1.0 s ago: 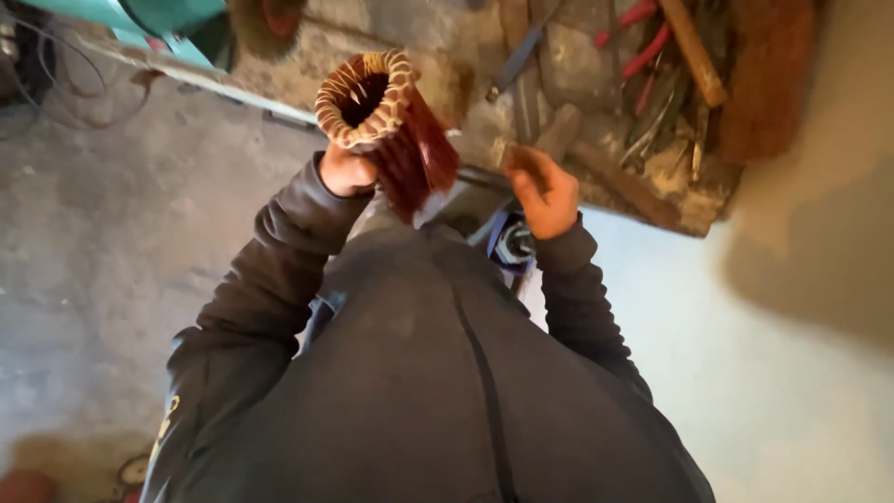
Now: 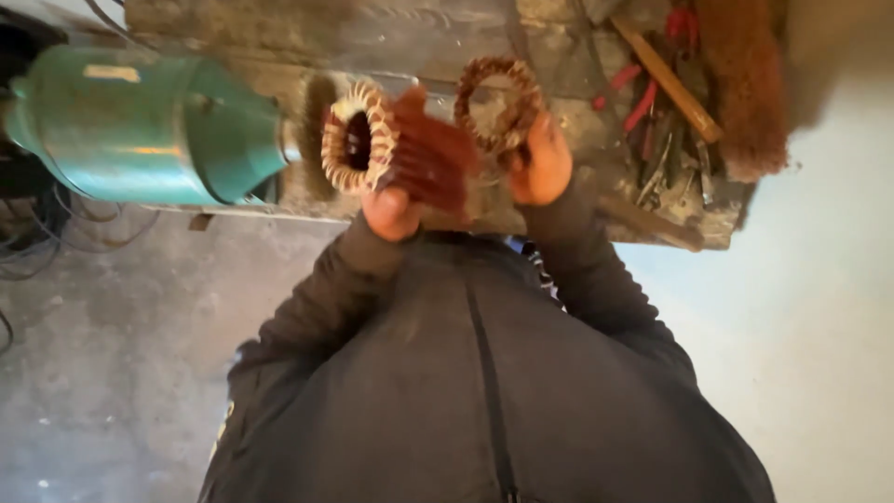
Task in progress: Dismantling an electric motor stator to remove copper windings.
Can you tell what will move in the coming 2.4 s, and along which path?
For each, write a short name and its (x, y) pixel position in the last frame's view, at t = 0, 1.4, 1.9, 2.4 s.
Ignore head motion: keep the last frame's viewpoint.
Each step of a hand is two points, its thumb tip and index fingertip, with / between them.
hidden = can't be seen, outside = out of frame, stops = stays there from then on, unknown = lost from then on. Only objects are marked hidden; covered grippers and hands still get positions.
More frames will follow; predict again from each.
long copper winding bundle with laced end: (395, 147) hidden hidden outside
cut copper winding ring: (497, 102) (594, 95) (600, 78) outside
right hand: (546, 110)/(514, 99) (604, 96)/(585, 93) (601, 84)/(591, 75) outside

